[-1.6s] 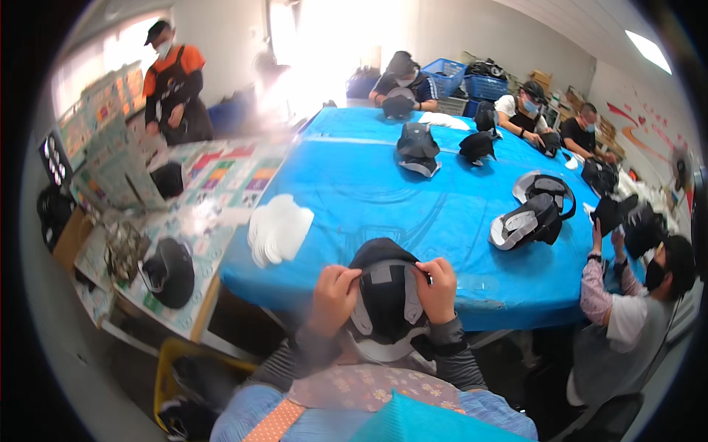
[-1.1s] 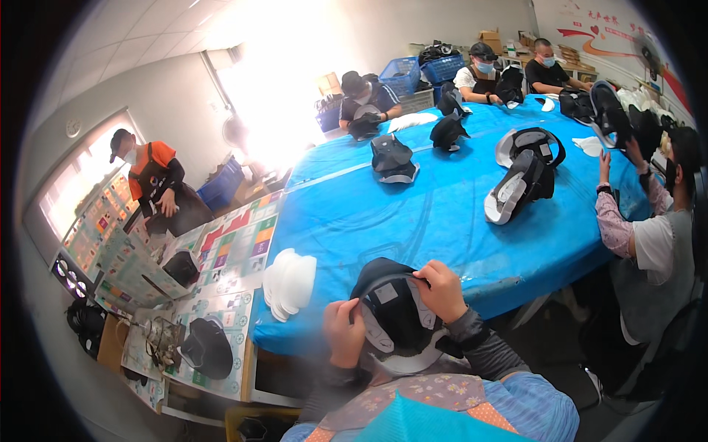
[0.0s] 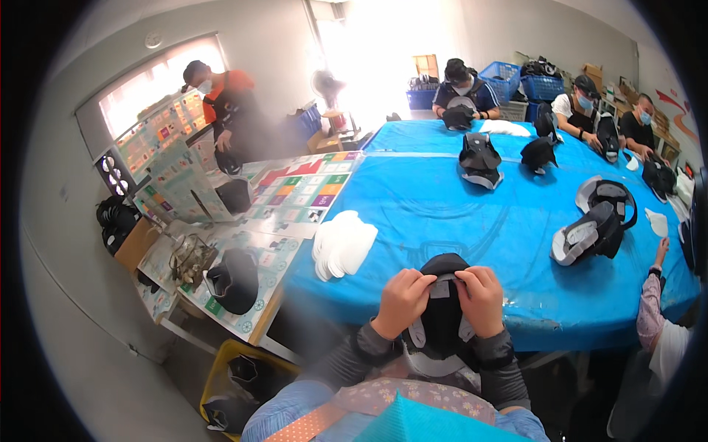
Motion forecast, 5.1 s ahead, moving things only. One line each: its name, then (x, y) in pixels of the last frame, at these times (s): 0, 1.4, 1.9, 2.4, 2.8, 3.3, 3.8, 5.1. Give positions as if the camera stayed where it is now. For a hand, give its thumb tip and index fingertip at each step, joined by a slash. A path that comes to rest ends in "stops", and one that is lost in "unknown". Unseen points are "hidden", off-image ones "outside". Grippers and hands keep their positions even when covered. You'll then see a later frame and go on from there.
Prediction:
black shoe upper with grey lining: (441, 313) (438, 307) (441, 312) (445, 287) (430, 301) (435, 305) (422, 304) (432, 302)
left hand: (429, 286)/(433, 278) (412, 285)/(410, 273) (414, 295)/(414, 275) (443, 296)/(437, 299) (414, 284)/(415, 263) (427, 289)/(423, 272) (414, 269)/(415, 254) (410, 287)/(416, 266)
right hand: (460, 279)/(461, 274) (465, 284)/(472, 272) (478, 286)/(480, 276) (449, 292)/(455, 300) (458, 293)/(469, 303) (446, 300)/(452, 312) (450, 285)/(460, 290) (453, 295)/(469, 270)

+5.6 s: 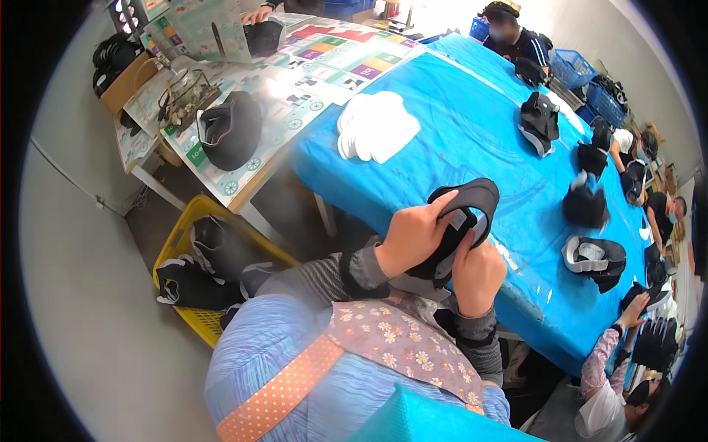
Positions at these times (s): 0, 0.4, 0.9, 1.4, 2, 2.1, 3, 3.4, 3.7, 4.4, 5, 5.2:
black shoe upper with grey lining: (454, 232) (421, 221) (432, 204) (481, 189) (506, 191) (504, 181) (282, 101) (279, 119) (292, 102) (367, 121) (310, 122) (231, 145)
black shoe upper with grey lining: (230, 130) (230, 130) (229, 120) (233, 117) (282, 131) (298, 139) (314, 121) (321, 113) (324, 113) (330, 111) (289, 102) (258, 125)
left hand: (448, 216)/(458, 190) (386, 208)/(411, 191) (245, 129)/(192, 123) (233, 132)/(200, 128) (269, 145)/(241, 141) (272, 147)/(252, 141) (318, 168)/(272, 151) (283, 185)/(272, 169) (256, 130)/(259, 110) (257, 108)/(274, 105) (204, 144)/(204, 123) (161, 154)/(166, 148)
right hand: (471, 232)/(472, 247) (460, 236)/(469, 207) (476, 228)/(490, 211) (524, 232)/(530, 219) (544, 241)/(551, 228) (549, 236)/(554, 222) (298, 136)/(297, 127) (305, 176)/(303, 162) (298, 135)/(314, 97) (298, 129)/(302, 118) (253, 155)/(273, 124) (253, 221)/(259, 213)

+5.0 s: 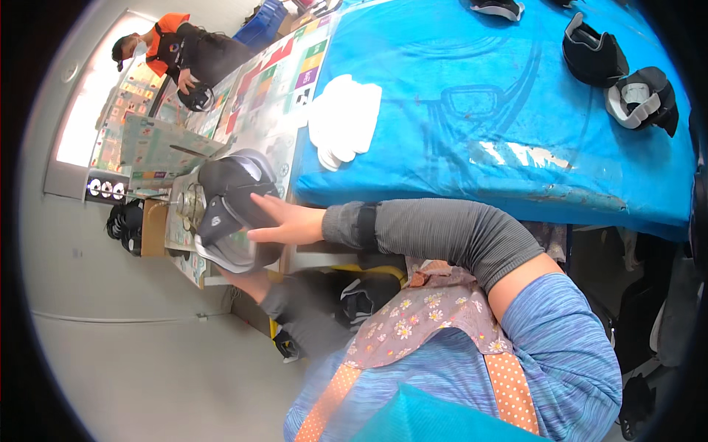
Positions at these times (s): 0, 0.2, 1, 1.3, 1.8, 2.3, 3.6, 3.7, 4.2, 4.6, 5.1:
black shoe upper with grey lining: (234, 215) (242, 233) (227, 225) (238, 221) stops
black shoe upper with grey lining: (254, 169) (261, 192) hidden hidden hidden (263, 184) stops
white stiffener strip: hidden hidden hidden hidden hidden hidden (354, 110) (357, 110) (387, 96) (447, 141) (475, 146)
left hand: (222, 248)/(213, 230) (207, 268)/(209, 259) (252, 170)/(245, 174) (267, 168)/(262, 173) (271, 166)/(270, 177) (312, 130)/(302, 132) (354, 118)/(348, 108) (356, 117)/(349, 107) (355, 119)/(353, 124) (404, 157)/(402, 138) (459, 136)/(454, 105)
right hand: (251, 239)/(258, 194) (294, 278)/(303, 262) (497, 231)/(485, 221) (495, 227)/(485, 221) (494, 228)/(485, 223) (492, 228)/(485, 224) (496, 223)/(491, 219) (497, 223)/(491, 219) (504, 186)/(501, 154) (493, 147)/(486, 148) (496, 151)/(487, 154)

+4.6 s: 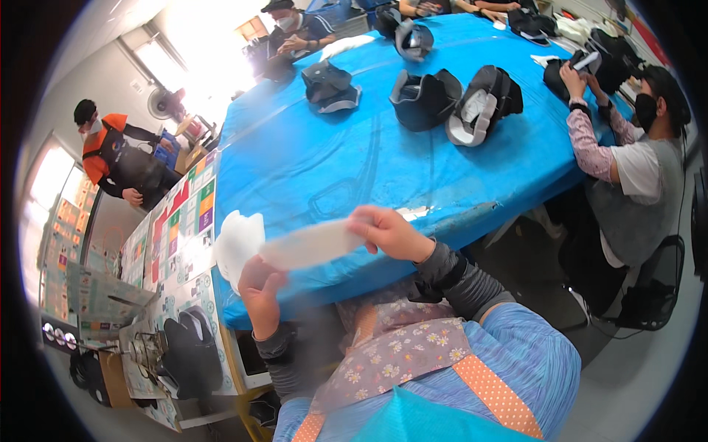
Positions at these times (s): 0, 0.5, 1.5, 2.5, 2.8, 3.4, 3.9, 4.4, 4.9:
white stiffener strip: (312, 244) (335, 238) (462, 163) (350, 230) (321, 244) (291, 270) (289, 272) stops
black shoe upper with white-edged lining: (425, 101) (425, 101) (430, 100) (327, 247) (331, 253) (342, 254) stops
left hand: (285, 269)/(280, 255) (319, 237)/(307, 214) (408, 112)/(404, 106) (251, 226)/(273, 212) (278, 256)/(270, 225) (254, 267)/(270, 242) unknown
right hand: (347, 234)/(345, 235) (350, 235)/(350, 239) (475, 171)/(469, 155) (363, 259)/(369, 212) (340, 269)/(337, 217) (316, 280)/(306, 245) (316, 282)/(303, 246) stops

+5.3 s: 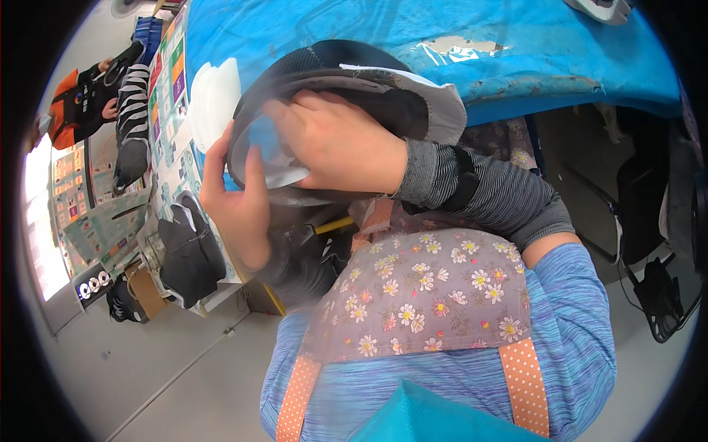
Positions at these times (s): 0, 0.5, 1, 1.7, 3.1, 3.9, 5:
white stiffener strip: (271, 171) (276, 169) (277, 172) (256, 151) (259, 165) hidden hidden
black shoe upper with white-edged lining: (343, 119) (346, 119) (345, 122) (340, 114) (335, 124) (379, 165) (367, 148)
left hand: (253, 151)/(230, 125) (242, 131)/(234, 132) (237, 132)/(235, 139) (192, 176)/(224, 108) (203, 182)/(206, 122) (284, 93)/(270, 97) (282, 89)/(268, 91)
right hand: (300, 166)/(271, 110) (301, 168)/(272, 106) (304, 178)/(283, 124) (315, 172)/(290, 164) (270, 132)/(265, 125) (288, 82)/(279, 81) (305, 52)/(295, 45)

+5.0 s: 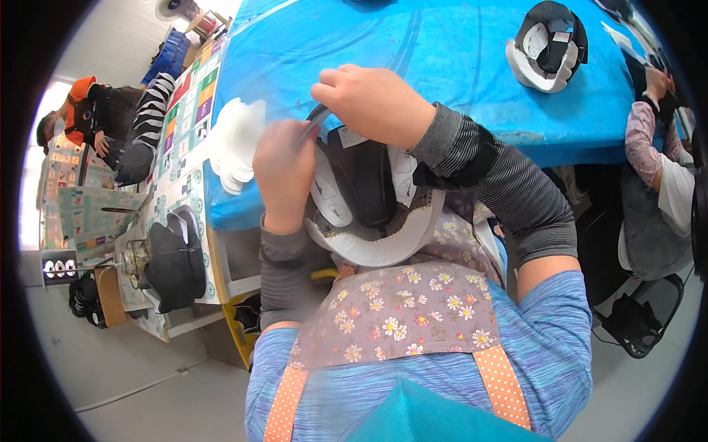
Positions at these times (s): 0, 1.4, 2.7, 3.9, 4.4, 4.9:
left hand: (313, 128)/(304, 126) (330, 135)/(322, 134) (318, 158)/(308, 156) (318, 167)/(306, 184) (322, 201)/(317, 187) (310, 212)/(284, 224)
right hand: (337, 105)/(333, 99) (385, 113)/(396, 107) (406, 121)/(413, 118) (390, 151)/(387, 108) (391, 155)/(385, 118) (398, 149)/(400, 114)

